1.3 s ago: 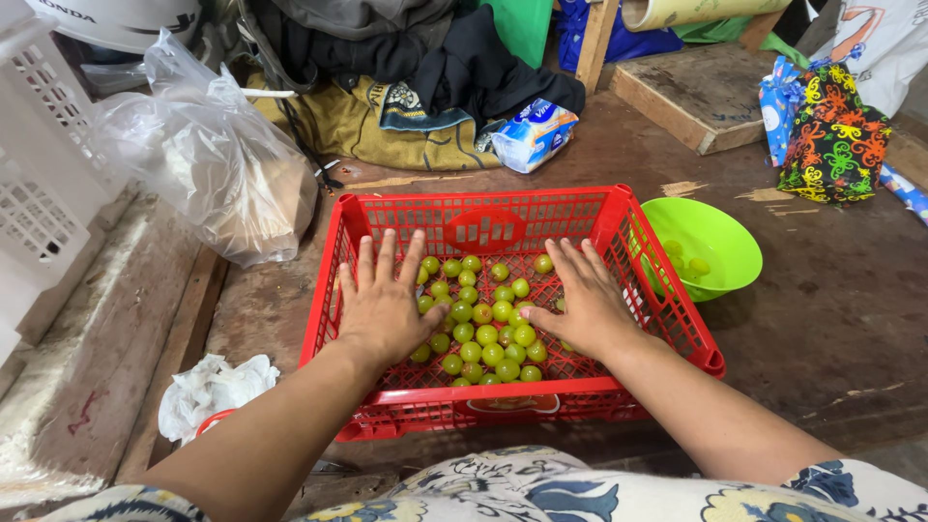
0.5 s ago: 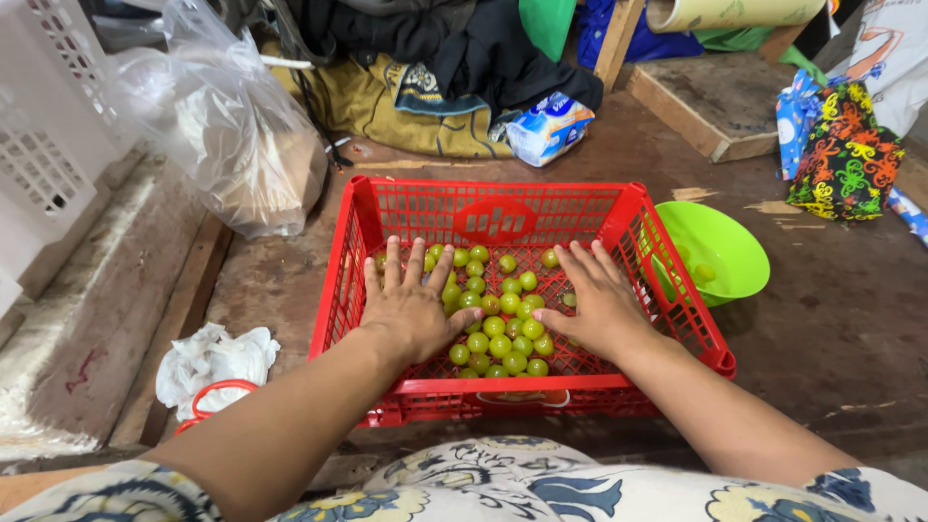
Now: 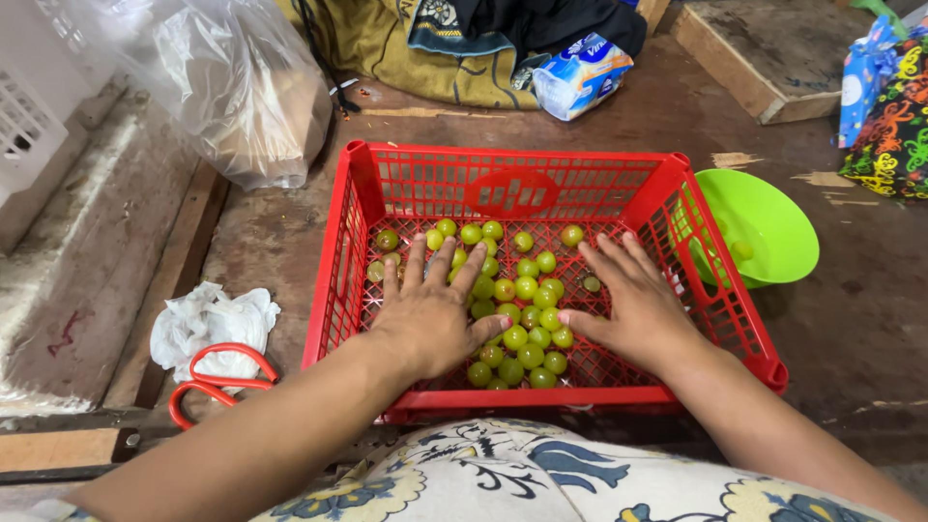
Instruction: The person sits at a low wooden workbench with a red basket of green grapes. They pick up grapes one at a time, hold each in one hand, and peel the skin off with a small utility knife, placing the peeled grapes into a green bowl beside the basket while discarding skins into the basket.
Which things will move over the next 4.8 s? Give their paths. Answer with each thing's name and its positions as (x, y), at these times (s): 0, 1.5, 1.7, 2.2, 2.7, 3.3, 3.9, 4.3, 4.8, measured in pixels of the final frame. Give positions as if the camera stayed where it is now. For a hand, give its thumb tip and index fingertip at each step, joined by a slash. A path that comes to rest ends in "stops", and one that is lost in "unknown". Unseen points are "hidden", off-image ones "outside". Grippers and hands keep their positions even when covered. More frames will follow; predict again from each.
orange utility knife: hidden (387, 236) (396, 250) (463, 288) (441, 286) (424, 316) (392, 271) (279, 257) (293, 258)
green grape: hidden (495, 167) (511, 202) (513, 230) (489, 222) (486, 222) (478, 222) (738, 202) hidden
left hand: (506, 321)/(475, 244) (408, 232)/(405, 204) (424, 220)/(436, 216) (490, 276)/(493, 223) (467, 263)/(481, 227) (462, 252)/(474, 223) (431, 230)/(452, 215) (363, 272)/(367, 253) (348, 272)/(383, 259)
right hand: (566, 321)/(587, 244) (507, 165)/(497, 141) (536, 201)/(521, 188) (540, 240)/(531, 221) (513, 229)/(509, 209) (508, 228)/(500, 205) (501, 224)/(488, 203) (727, 210)/(742, 190) (635, 164)/(629, 150)

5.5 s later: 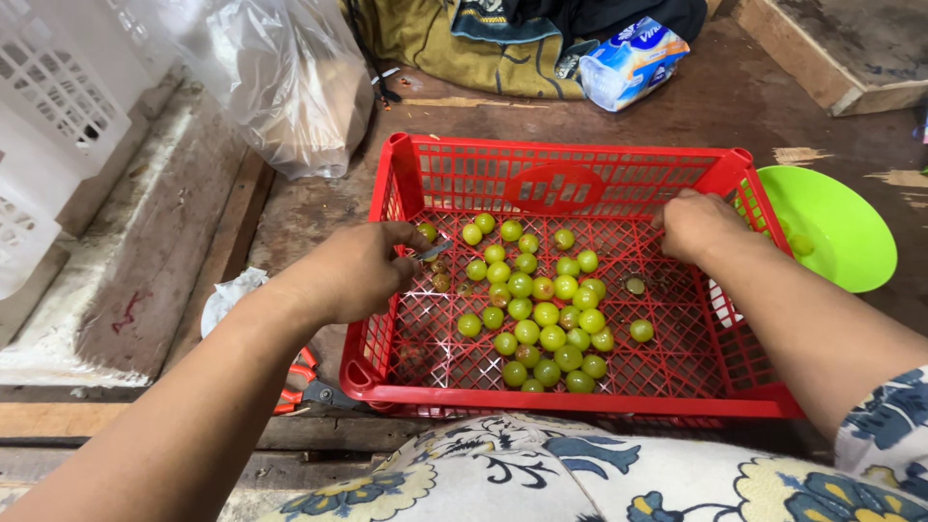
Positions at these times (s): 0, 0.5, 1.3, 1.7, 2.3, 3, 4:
orange utility knife: (374, 273) (368, 277) (421, 241) (367, 275) (353, 255) (353, 249) (365, 262)
green grape: (587, 261) (586, 227) (615, 184) hidden hidden hidden hidden
green grape: (567, 267) (567, 267) (567, 267) (567, 267) (560, 250) (568, 206) hidden
left hand: (415, 272)/(423, 250) (406, 270)/(413, 254) (442, 234)/(453, 190) (382, 213)/(398, 192) (364, 199)/(390, 187) (366, 196)/(392, 184) (377, 206)/(401, 188)
right hand: (661, 244)/(645, 223) (592, 228)/(575, 198) (628, 192)/(629, 176) (780, 217)/(794, 185) (556, 249)/(551, 240) (586, 197)/(556, 193) (596, 299)/(571, 269)

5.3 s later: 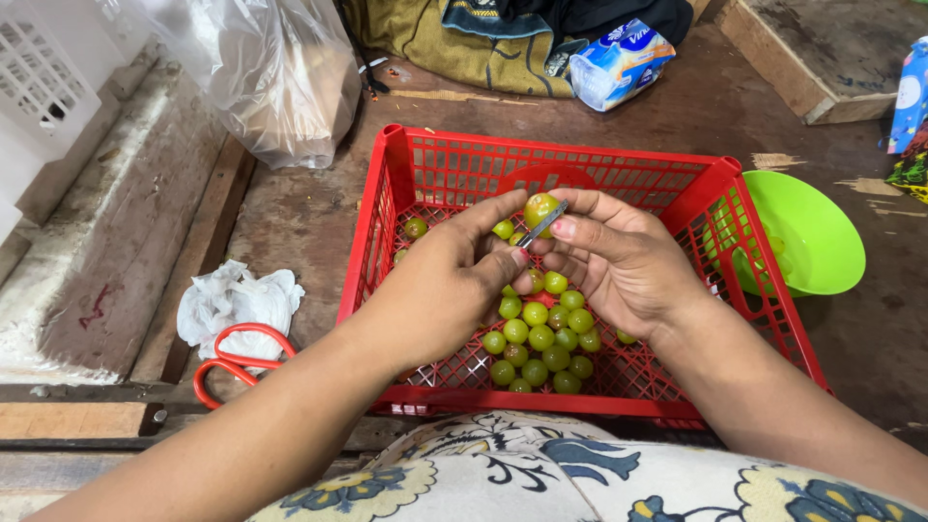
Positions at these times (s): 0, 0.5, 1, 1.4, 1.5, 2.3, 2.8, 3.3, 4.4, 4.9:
orange utility knife: (490, 273) (486, 280) (477, 286) (469, 278) (463, 281) (367, 261) (359, 252) (363, 247) (418, 244) (450, 288)
green grape: (542, 212) (535, 221) (537, 221) (533, 228) (530, 229) hidden hidden hidden hidden hidden
green grape: (556, 290) (556, 290) (556, 290) (556, 290) (556, 290) (556, 290) (561, 281) (573, 248) (673, 234) (815, 267)
left hand: (525, 259)/(524, 197) (522, 256)/(531, 215) (515, 247)/(528, 214) (504, 245)/(515, 222) (501, 243)/(513, 222) (402, 255)/(419, 213) (390, 237)/(401, 224) (398, 228)/(404, 212) (444, 189)/(471, 186) (478, 284)/(489, 255)
right hand: (567, 224)/(553, 199) (557, 234)/(548, 217) (562, 227)/(553, 210) (560, 227)/(543, 215) (558, 229)/(538, 217) (795, 228)/(801, 207) (561, 293)/(553, 267) (593, 254)/(570, 230) (667, 246)/(652, 222) (794, 269)/(791, 247)

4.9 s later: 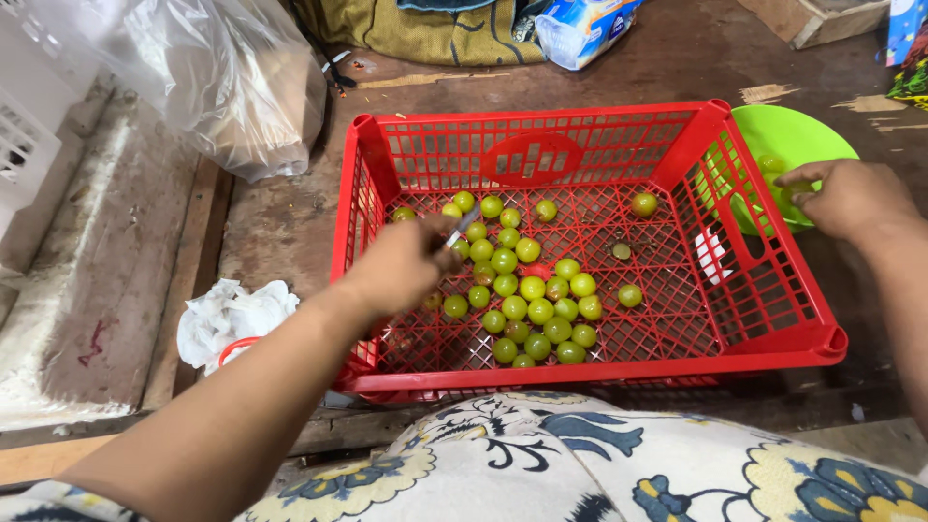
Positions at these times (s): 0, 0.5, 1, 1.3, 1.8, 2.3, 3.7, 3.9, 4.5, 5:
orange utility knife: (429, 264) (418, 244) (418, 243) (420, 244) (420, 240) (422, 244) (441, 250) (442, 251) (436, 259) (421, 245)
green grape: (629, 296) (629, 296) (613, 236) (615, 231) (622, 197) hidden hidden hidden hidden hidden
left hand: (455, 256)/(463, 227) (449, 230)/(459, 196) (448, 227)/(455, 191) (448, 230)/(456, 194) (449, 227)/(455, 189) (452, 230)/(458, 191) (465, 222)/(471, 179) (464, 219)/(472, 187) (464, 218)/(474, 193) (454, 208)/(466, 182)
right hand: (776, 195)/(771, 174) (635, 274)/(624, 252) (621, 243)/(603, 225) (628, 235)/(606, 223) (647, 193)/(621, 178) (633, 259)/(615, 245) (506, 187)/(490, 177) (501, 192)/(488, 180) (502, 191)/(486, 180) (505, 180)/(480, 175)

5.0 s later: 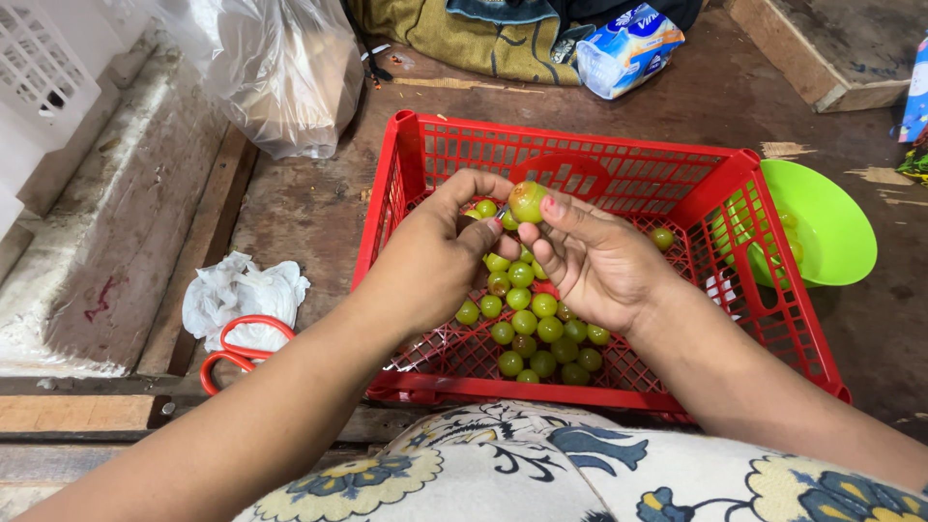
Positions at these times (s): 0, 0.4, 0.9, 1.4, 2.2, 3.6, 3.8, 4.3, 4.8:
orange utility knife: (461, 255) (453, 247) (349, 239) (377, 222) (439, 260) (512, 254) (511, 257) (511, 265) (505, 260)
brown-tinged green grape: (528, 202) (541, 214) (592, 196) hidden hidden hidden hidden hidden hidden
green grape: hidden hidden (582, 292) (582, 292) (590, 280) (575, 202) (578, 203) (566, 214) (568, 212)
left hand: (500, 223)/(515, 199) (497, 227)/(520, 197) (411, 239)/(442, 213) (434, 222)/(451, 173) (457, 203)/(481, 205) (549, 232)/(562, 199) (548, 234)/(562, 201) (546, 232)/(555, 212) (541, 228)/(560, 202)
right hand: (551, 202)/(524, 194) (568, 215)/(541, 215) (617, 202)/(588, 184) (805, 238)/(814, 216) (598, 292)/(582, 269) (589, 214)/(583, 200) (591, 213)/(585, 199) (577, 223)/(578, 210) (582, 219)/(580, 204)

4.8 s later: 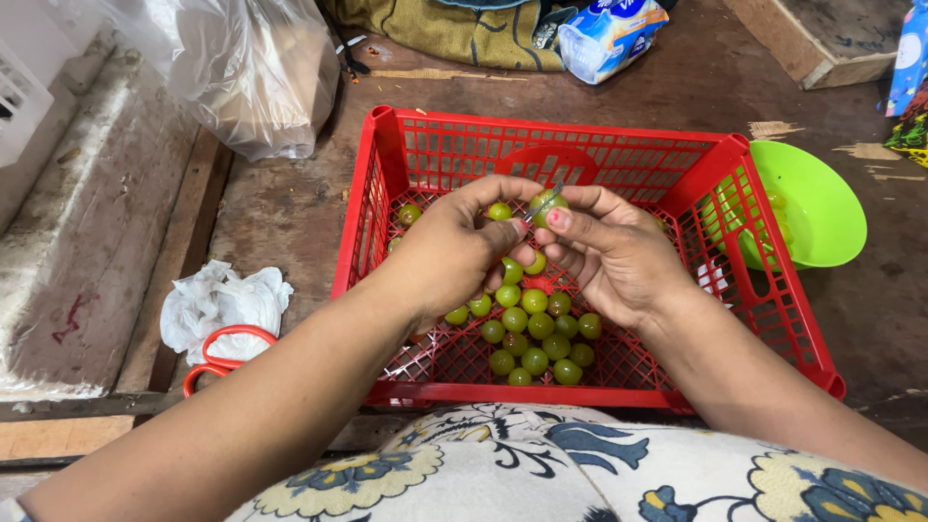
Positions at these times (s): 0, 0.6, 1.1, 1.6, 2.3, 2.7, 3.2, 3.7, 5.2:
orange utility knife: (489, 258) (479, 248) (419, 215) (375, 278) (363, 271) (422, 226) (503, 259) (501, 267) (490, 274)
green grape: (548, 209) (550, 212) (637, 165) hidden hidden hidden hidden hidden hidden
yellowish green grape: (534, 262) (534, 262) (534, 262) (534, 262) (534, 261) (538, 213) (569, 195) (568, 207) (565, 212)
left hand: (524, 224)/(543, 195) (524, 220)/(540, 206) (462, 197)/(473, 173) (422, 223)/(426, 212) (391, 205)/(412, 209) (422, 155)/(443, 147) (538, 242)/(543, 188) (535, 247)/(543, 202) (527, 235)/(541, 210)
right hand: (567, 211)/(565, 195) (571, 213)/(563, 202) (655, 171)/(653, 148) (779, 211)/(793, 183) (528, 265)/(553, 262) (535, 231)/(532, 208) (575, 210)/(567, 186) (574, 219)/(564, 201) (573, 218)/(562, 204)

